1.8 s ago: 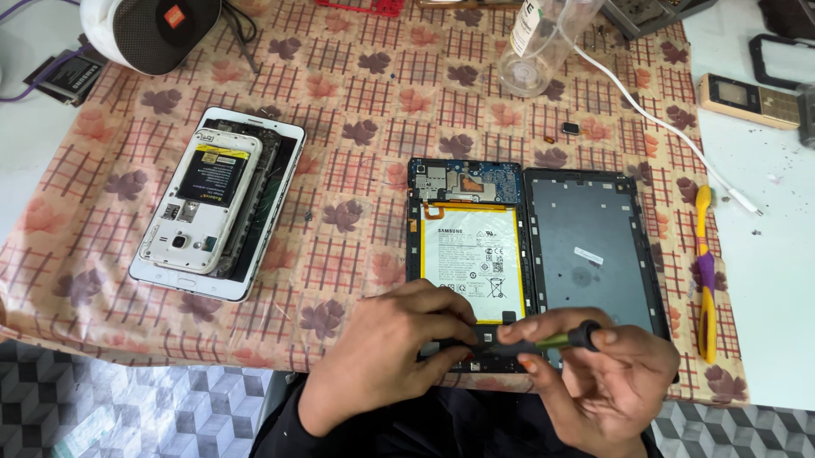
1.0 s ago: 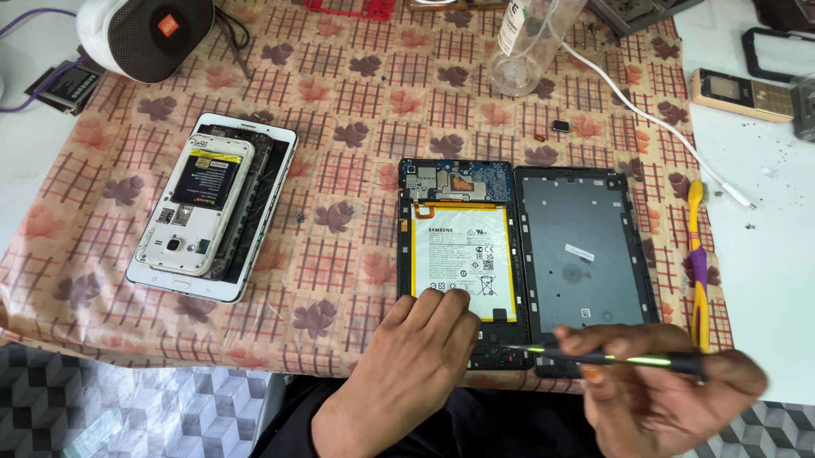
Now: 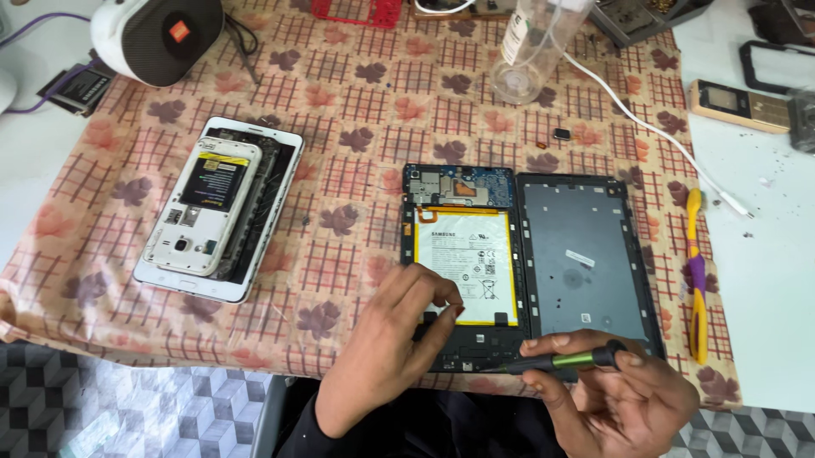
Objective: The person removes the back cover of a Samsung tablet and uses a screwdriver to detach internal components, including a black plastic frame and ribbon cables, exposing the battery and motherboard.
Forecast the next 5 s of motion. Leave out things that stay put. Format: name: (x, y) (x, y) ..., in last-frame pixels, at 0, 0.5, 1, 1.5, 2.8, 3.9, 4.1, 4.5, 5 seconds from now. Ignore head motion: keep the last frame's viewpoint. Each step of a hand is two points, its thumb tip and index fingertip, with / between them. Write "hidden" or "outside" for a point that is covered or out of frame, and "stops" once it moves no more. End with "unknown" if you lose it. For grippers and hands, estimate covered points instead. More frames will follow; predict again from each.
black and green precision screwdriver: (554, 363) (529, 359) (517, 356) (514, 357) (526, 357) (564, 377) (550, 375) (542, 371) (528, 373)
left hand: (450, 317)/(452, 303) (444, 315)/(442, 304) (445, 319)/(444, 306) (444, 331)/(444, 313) (459, 367)/(461, 352) (476, 357)/(477, 340) (474, 357)/(474, 340) (475, 358)/(473, 339) (469, 381)/(472, 364)
right hand: (540, 376)/(622, 349) (518, 378)/(566, 345) (512, 374)/(561, 342) (505, 388)/(553, 346) (526, 371)/(573, 330) (555, 394)/(624, 369) (545, 396)/(598, 367) (533, 393)/(588, 363) (528, 394)/(573, 369)

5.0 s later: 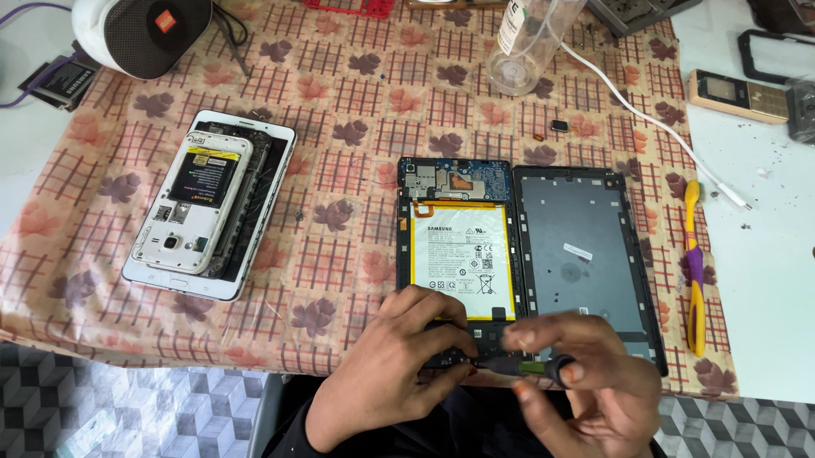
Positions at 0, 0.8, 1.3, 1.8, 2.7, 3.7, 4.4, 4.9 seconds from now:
black and green precision screwdriver: (522, 366) (523, 365) (613, 377) (603, 383) (598, 380) (613, 383) (564, 377) (540, 379)
left hand: (462, 376)/(466, 358) (463, 382)/(459, 365) (466, 361)/(463, 341) (464, 376)/(463, 337) (460, 384)/(474, 362) (458, 380)/(467, 357) (464, 386)/(471, 353) (469, 378)/(470, 360)
right hand: (522, 388)/(567, 362) (508, 396)/(579, 368) (617, 390)/(723, 378) (605, 393)/(703, 380) (602, 389)/(691, 372) (617, 401)/(710, 390) (569, 395)/(634, 384) (541, 394)/(594, 382)

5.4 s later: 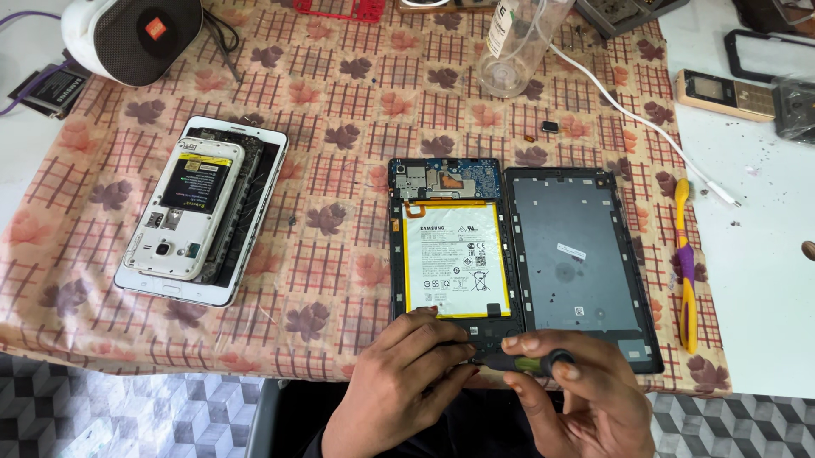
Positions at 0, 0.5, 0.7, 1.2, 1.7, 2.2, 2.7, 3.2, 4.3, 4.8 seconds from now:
black and green precision screwdriver: (520, 364) (528, 376) (535, 383) (654, 400) (699, 424) (607, 402) (494, 305) (495, 305) (470, 302) (477, 301)
left hand: (469, 369)/(464, 354) (470, 375)/(468, 358) (471, 373)/(470, 357) (475, 361)/(472, 350) (597, 336)/(600, 319) (424, 304)/(443, 285) (414, 304)/(430, 288) (414, 304)/(429, 287) (416, 303)/(428, 284) (421, 303)/(433, 280)
right hand: (515, 380)/(550, 356) (516, 386)/(562, 361) (507, 421)/(558, 398) (624, 394)/(705, 376) (686, 413)/(710, 423) (587, 418)/(707, 406) (482, 320)/(544, 283) (481, 318)/(540, 283) (462, 330)/(489, 289) (472, 316)/(494, 277)

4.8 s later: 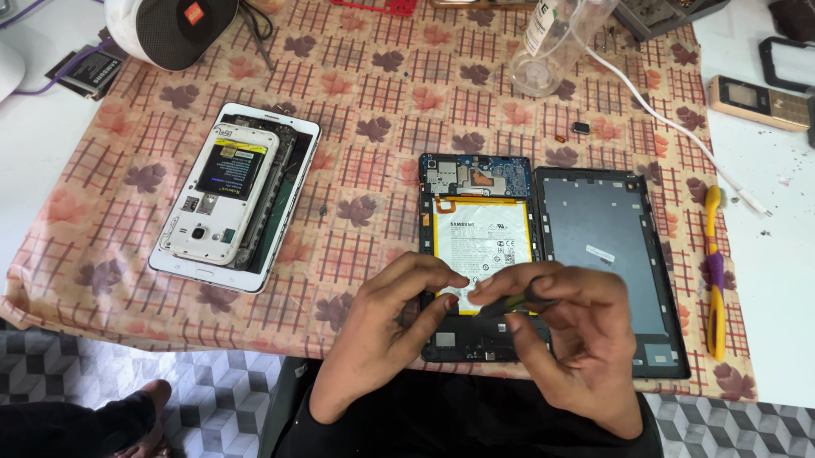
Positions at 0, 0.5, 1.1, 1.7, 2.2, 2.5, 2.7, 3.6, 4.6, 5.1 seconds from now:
black and green precision screwdriver: (512, 303) (519, 306) (521, 303) (546, 303) (553, 308) (735, 339) (789, 364) (557, 348) (548, 348) (548, 347)
left hand: (449, 302)/(463, 278) (459, 323)/(468, 308) (461, 324)/(469, 307) (465, 329)/(476, 312) (476, 331)/(474, 317) (526, 323)/(520, 310) (615, 337)/(607, 319) (449, 284)/(455, 267) stops
right hand: (504, 319)/(534, 279) (513, 322)/(558, 289) (500, 334)/(584, 294) (547, 317)/(611, 291) (556, 319)/(615, 294) (732, 345)/(766, 348) (808, 378)/(792, 372) (550, 360)/(613, 334) (543, 360)/(596, 335) (544, 360)/(594, 332)

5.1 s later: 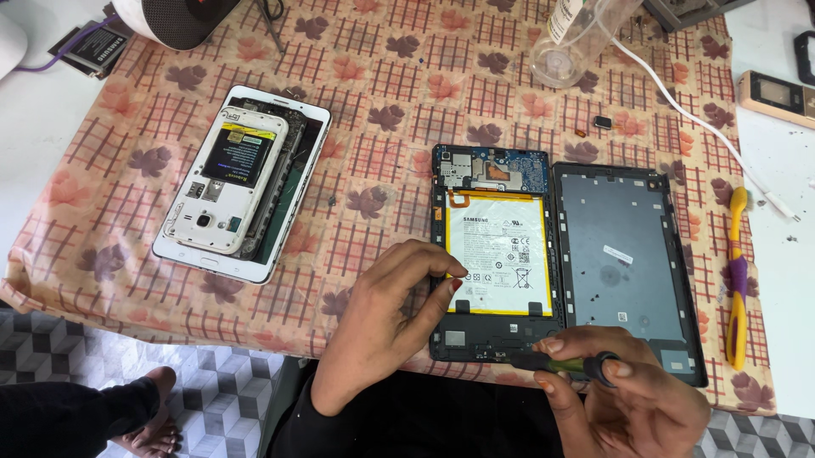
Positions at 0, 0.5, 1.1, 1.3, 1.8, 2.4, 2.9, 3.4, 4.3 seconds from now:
black and green precision screwdriver: (553, 364) (547, 361) (546, 351) (547, 352) (550, 351) (559, 356) (573, 352) (590, 351) (807, 374)
left hand: (447, 287)/(456, 271) (470, 325)/(473, 309) (477, 348)/(481, 336) (480, 353)/(486, 341) (481, 352)/(484, 340) (485, 350)/(488, 338) (486, 354)/(490, 343) (501, 367)/(500, 341) (584, 302)/(609, 264)
right hand: (547, 378)/(608, 351) (534, 381)/(582, 350) (539, 368)/(598, 335) (543, 373)/(596, 345) (530, 378)/(604, 341) (537, 381)/(622, 345) (565, 366)/(632, 341) (593, 363)/(668, 337) (790, 370)/outside

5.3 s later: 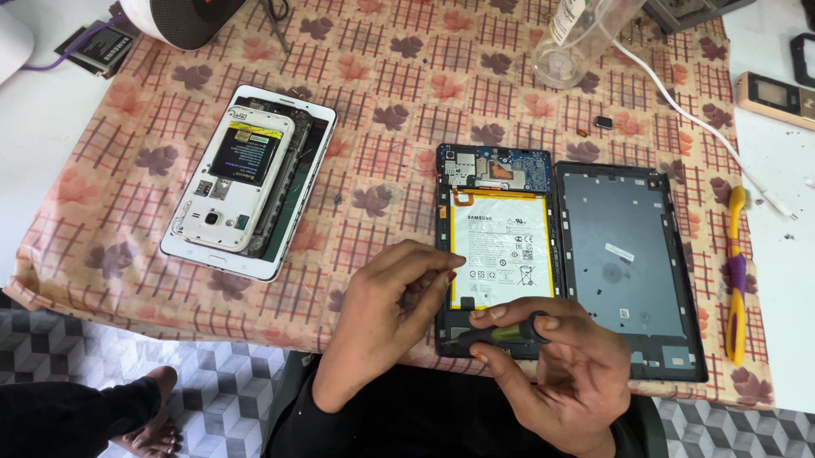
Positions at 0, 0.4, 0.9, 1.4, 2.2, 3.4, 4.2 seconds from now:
black and green precision screwdriver: (497, 335) (488, 336) (469, 341) (474, 342) (493, 330) (524, 343) (776, 372)
left hand: (445, 281)/(455, 260) (444, 278)/(454, 257) (448, 276)/(456, 257) (450, 276)/(456, 257) (435, 317)/(442, 292) (449, 344)/(441, 332) (590, 315)/(635, 277)
right hand: (481, 353)/(543, 315) (466, 352)/(523, 313) (471, 355)/(493, 328) (469, 357)/(496, 330) (485, 359)/(538, 321) (527, 354)/(589, 331) (796, 388)/(808, 391)

